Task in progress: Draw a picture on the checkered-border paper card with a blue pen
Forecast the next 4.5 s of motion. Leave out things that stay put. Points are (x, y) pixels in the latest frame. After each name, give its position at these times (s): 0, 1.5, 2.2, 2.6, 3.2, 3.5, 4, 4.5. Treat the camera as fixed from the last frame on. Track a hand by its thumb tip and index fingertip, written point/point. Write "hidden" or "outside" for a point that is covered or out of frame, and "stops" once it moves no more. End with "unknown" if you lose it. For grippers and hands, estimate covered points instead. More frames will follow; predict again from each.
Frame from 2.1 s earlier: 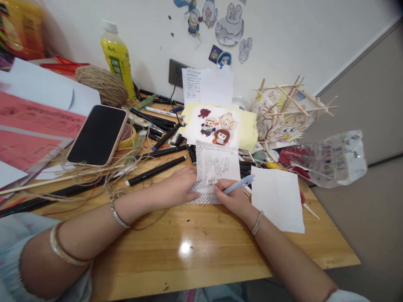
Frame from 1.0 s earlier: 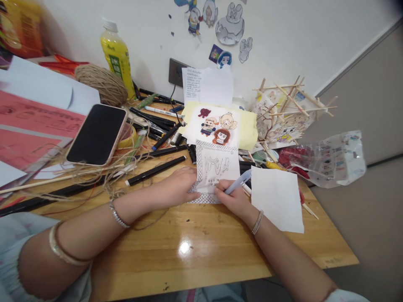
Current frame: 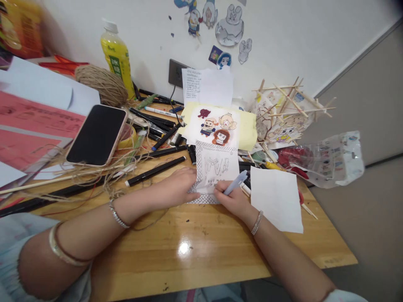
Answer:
light blue pen: (235, 184) (253, 175) (250, 176) (257, 176) (252, 182) (241, 186) (233, 191) (229, 194)
checkered-border paper card: (217, 173) (213, 181) (215, 178) (224, 192) (227, 201) (216, 216) stops
left hand: (200, 195)/(204, 187) (182, 164)/(187, 146) (183, 148)/(181, 131) (186, 168)/(191, 140) (201, 185)/(208, 165) (192, 199)/(199, 171) (198, 213)/(207, 186) (200, 217)/(207, 188)
right hand: (215, 193)/(227, 197) (239, 163)/(242, 160) (237, 166)/(238, 161) (247, 162)/(248, 158) (231, 172)/(224, 177) (220, 180)/(220, 177) (209, 188)/(214, 194) (203, 191)/(214, 205)

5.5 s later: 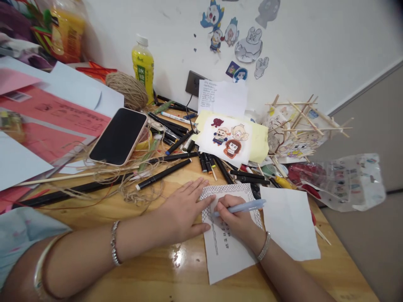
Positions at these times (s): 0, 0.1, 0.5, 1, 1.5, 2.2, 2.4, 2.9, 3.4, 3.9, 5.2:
light blue pen: (239, 208) (239, 208) (241, 209) (239, 210) (240, 209) (238, 210) (238, 210) (240, 209) (238, 216) (239, 215) (242, 212)
right hand: (216, 204)/(227, 217) (216, 203)/(227, 217) (216, 205)/(225, 219) (215, 206)/(225, 220) (215, 204)/(226, 220) (213, 209)/(224, 221) (214, 209)/(225, 222) (215, 206)/(224, 221) (212, 213)/(223, 226) (214, 212)/(225, 226) (214, 208)/(221, 225)

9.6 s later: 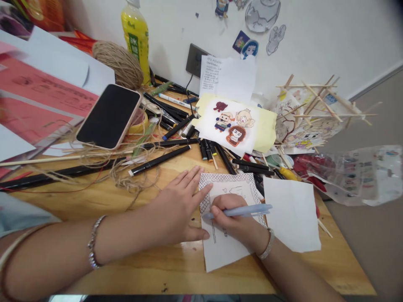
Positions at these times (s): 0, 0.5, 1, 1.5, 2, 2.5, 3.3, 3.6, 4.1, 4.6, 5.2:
right hand: (211, 208)/(222, 222) (211, 208)/(223, 222) (212, 208)/(226, 220) (213, 209)/(228, 220) (210, 208)/(222, 222) (212, 205)/(223, 218) (214, 205)/(227, 217) (213, 204)/(229, 216) (216, 204)/(229, 218) (215, 201)/(228, 216) (214, 201)/(225, 216)

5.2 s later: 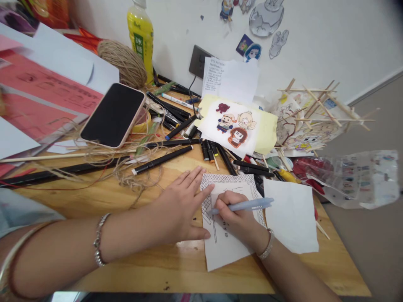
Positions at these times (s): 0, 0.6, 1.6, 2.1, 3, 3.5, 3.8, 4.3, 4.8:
light blue pen: (242, 206) (242, 205) (242, 205) (243, 204) (244, 207) (244, 209) (244, 210) (243, 210) (242, 214)

